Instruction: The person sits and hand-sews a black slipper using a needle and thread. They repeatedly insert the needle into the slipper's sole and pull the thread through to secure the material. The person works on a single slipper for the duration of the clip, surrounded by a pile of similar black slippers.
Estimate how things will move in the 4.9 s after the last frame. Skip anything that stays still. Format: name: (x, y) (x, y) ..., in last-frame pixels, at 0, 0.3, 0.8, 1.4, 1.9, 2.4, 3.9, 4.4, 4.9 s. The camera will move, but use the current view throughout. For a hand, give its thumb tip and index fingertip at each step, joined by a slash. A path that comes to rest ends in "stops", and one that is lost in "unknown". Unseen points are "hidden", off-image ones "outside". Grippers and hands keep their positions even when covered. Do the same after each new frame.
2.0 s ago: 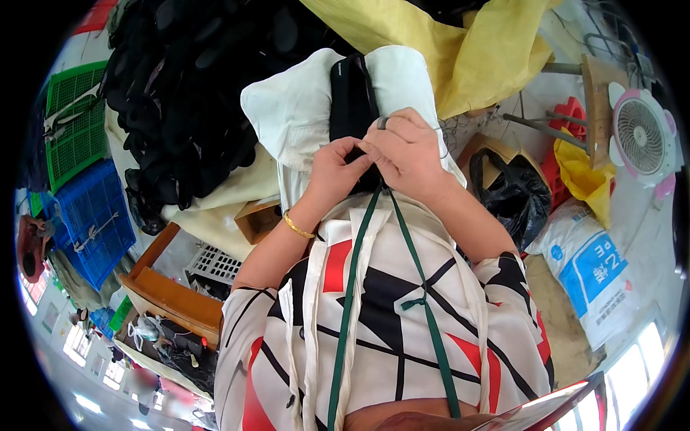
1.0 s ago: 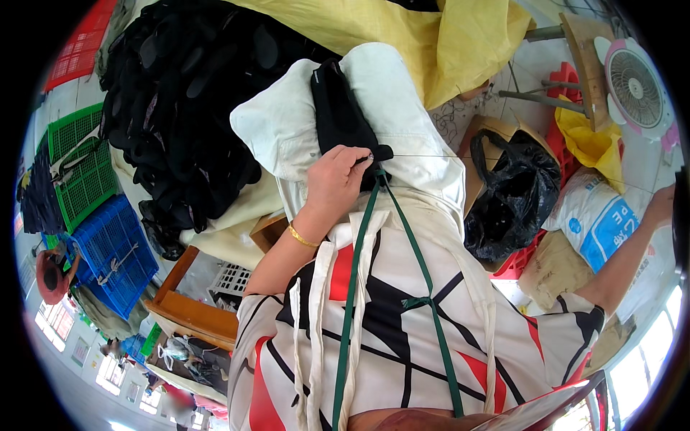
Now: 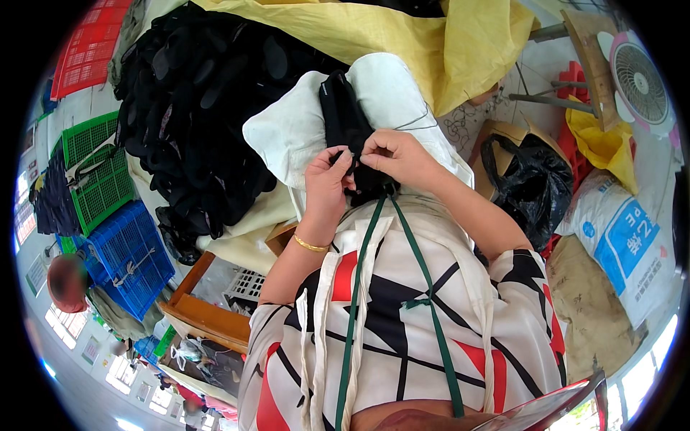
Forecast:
needle with black thread: (362, 156) (357, 150) (609, 83) (426, 136) (369, 154) (368, 154) (360, 100) (428, 49) (500, 10)
left hand: (345, 151)/(346, 148) (344, 146)/(345, 144) (360, 165)/(360, 162) (363, 170)/(360, 162) (362, 176)/(364, 166) (363, 175)/(363, 166) (360, 173)/(360, 164) (361, 168)/(360, 162) (362, 165)/(357, 157)
right hand: (365, 158)/(369, 156) (365, 165)/(367, 163) (640, 100)/(634, 96) (639, 110)/(637, 103) (382, 153)/(378, 150) (383, 154)/(377, 150) (357, 75)/(356, 88) unknown

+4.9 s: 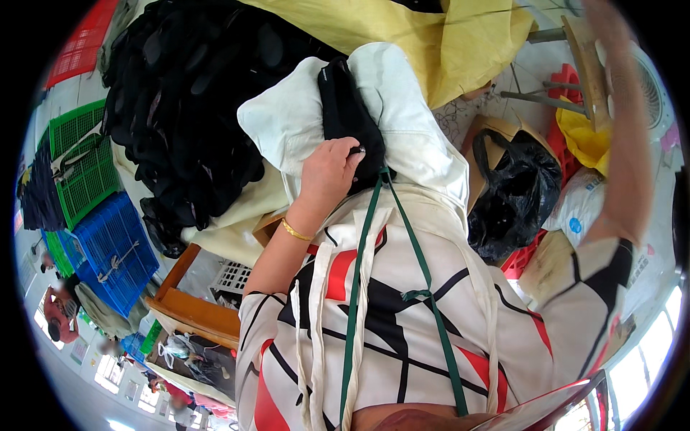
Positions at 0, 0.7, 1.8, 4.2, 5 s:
black slipper: (350, 119) (345, 118) (344, 118) (348, 124) (287, 113)
needle with black thread: (507, 11) (364, 153) (361, 152) (370, 32) (293, 117)
left hand: (360, 154)/(355, 146) (353, 160)/(349, 154) (355, 163)/(353, 153) (351, 159)/(338, 152) (263, 154)/(255, 143)
right hand: outside (381, 154)/(375, 149) (367, 152)/(372, 146) outside (298, 145)/(304, 138)

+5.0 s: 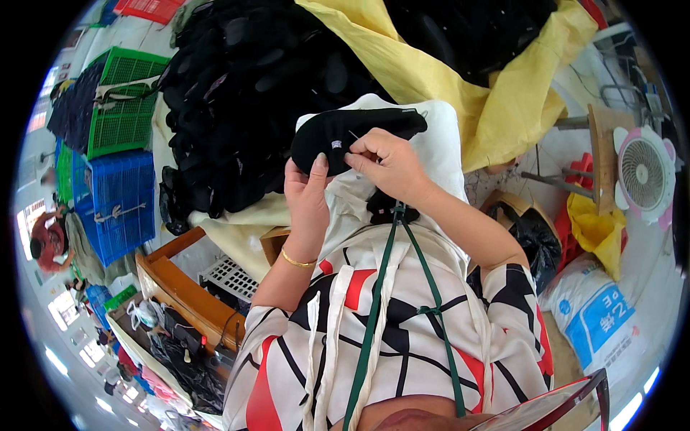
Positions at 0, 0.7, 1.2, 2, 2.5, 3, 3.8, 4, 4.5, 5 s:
black slipper: (350, 131) (349, 171) (352, 169) (354, 171) (353, 169) (355, 172) (354, 173) (354, 173) (353, 172) (358, 176)
needle with black thread: (355, 137) (482, 163) (366, 140) (351, 150) (369, 149) (387, 140) (381, 161) (378, 155) (403, 139) (465, 172)
left hand: (320, 157)/(313, 147) (324, 131)/(328, 124) (335, 150)/(329, 142) (340, 159)/(337, 159) (333, 140)/(333, 158) (333, 141)/(331, 161) (329, 143)/(319, 163) (329, 146)/(319, 162) (330, 144)/(323, 142) (359, 148)/(329, 148)
right hand: (351, 161)/(358, 157) (501, 170)/(506, 170) (355, 143)/(355, 133) (346, 153)/(359, 153) (368, 149)/(381, 151) (389, 140)/(398, 142) (411, 138)/(414, 167) (409, 127)/(413, 157) (425, 133)/(411, 138) (477, 181)/(481, 166)

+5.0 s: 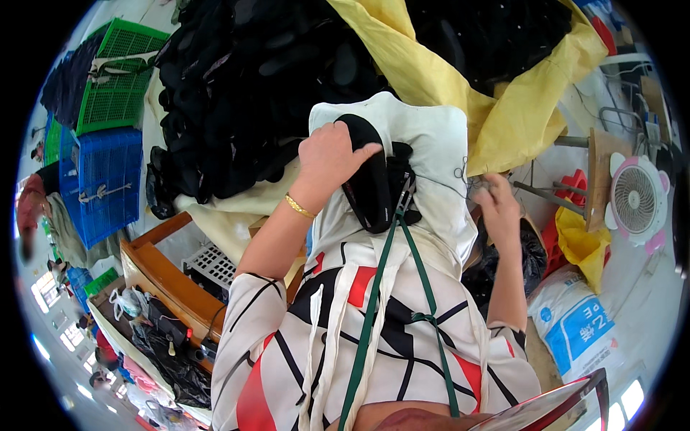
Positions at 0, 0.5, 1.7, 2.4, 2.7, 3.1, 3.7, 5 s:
needle with black thread: (472, 181) (355, 151) (349, 155) (348, 151) (349, 153) (349, 153) (350, 154) (343, 137)
left hand: (371, 146)/(340, 142) (342, 141)/(336, 146) (336, 145)/(335, 148) (339, 141)/(338, 147) stops
right hand: (483, 191)/(488, 177) (362, 160)/(363, 162) (358, 164)/(360, 162) (356, 162)/(360, 157) (357, 162)/(360, 157) (357, 160)/(359, 156) (359, 159)/(358, 155) (349, 136)/(354, 139)

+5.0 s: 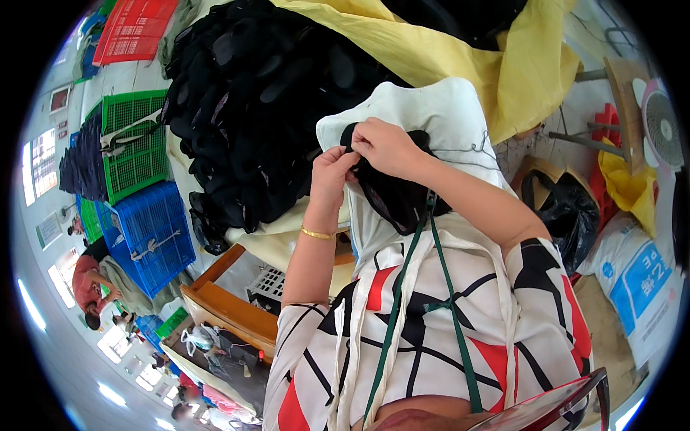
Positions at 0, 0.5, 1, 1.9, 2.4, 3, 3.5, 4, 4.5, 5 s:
black slipper: (383, 181) (382, 175) (385, 176) (387, 182) (382, 204) (399, 216) (403, 210) (398, 216) (401, 217) (401, 211)
needle with black thread: (353, 147) (458, 104) (528, 155) (364, 108) (395, 180) (442, 173) (486, 142) (408, 174) (400, 174) (511, 138)
left hand: (355, 152)/(356, 154) (355, 150)/(355, 155) (359, 147)/(354, 147) (367, 159)/(354, 141) (374, 169)/(384, 152) (427, 170)/(407, 180) (406, 185)/(401, 190) (402, 179)/(400, 183) (406, 177)/(405, 180) (397, 178)/(400, 181)
right hand: (358, 144)/(364, 144) (472, 78)/(468, 82) (647, 159)/(649, 155) (375, 95)/(367, 115) (414, 167)/(408, 184) (441, 182)/(443, 176) (495, 156)/(490, 145) (419, 172)/(421, 171) (410, 175)/(408, 170) (537, 125)/(537, 128)

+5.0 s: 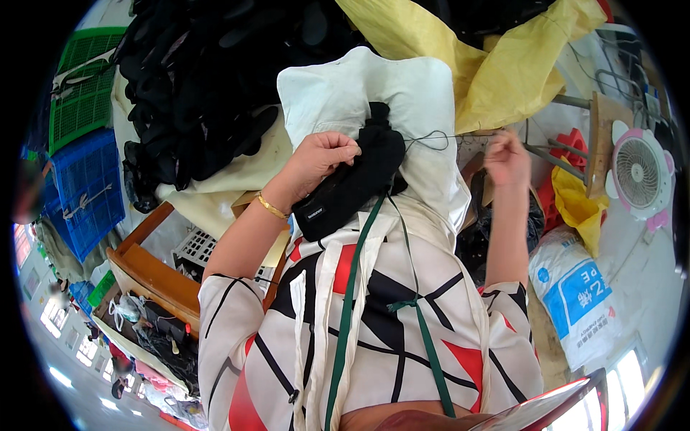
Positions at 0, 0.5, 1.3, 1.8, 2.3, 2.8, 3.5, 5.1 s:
needle with black thread: (480, 135) (453, 178) (453, 173) (440, 160) (398, 153) (373, 145) (487, 126) hidden
left hand: (354, 148)/(356, 151) (345, 140)/(346, 147) (369, 145)/(359, 124) (366, 133)/(363, 126) (373, 148)/(372, 155) (364, 149)/(362, 152) (363, 148)/(361, 148) (371, 139)/(367, 138)
right hand: (510, 129)/(509, 132) (586, 217)/(582, 218) (599, 234)/(602, 233) (446, 165)/(448, 151) (393, 170)/(398, 164) (383, 145)/(385, 143) (516, 121)/(515, 126) (621, 123)/(619, 108)

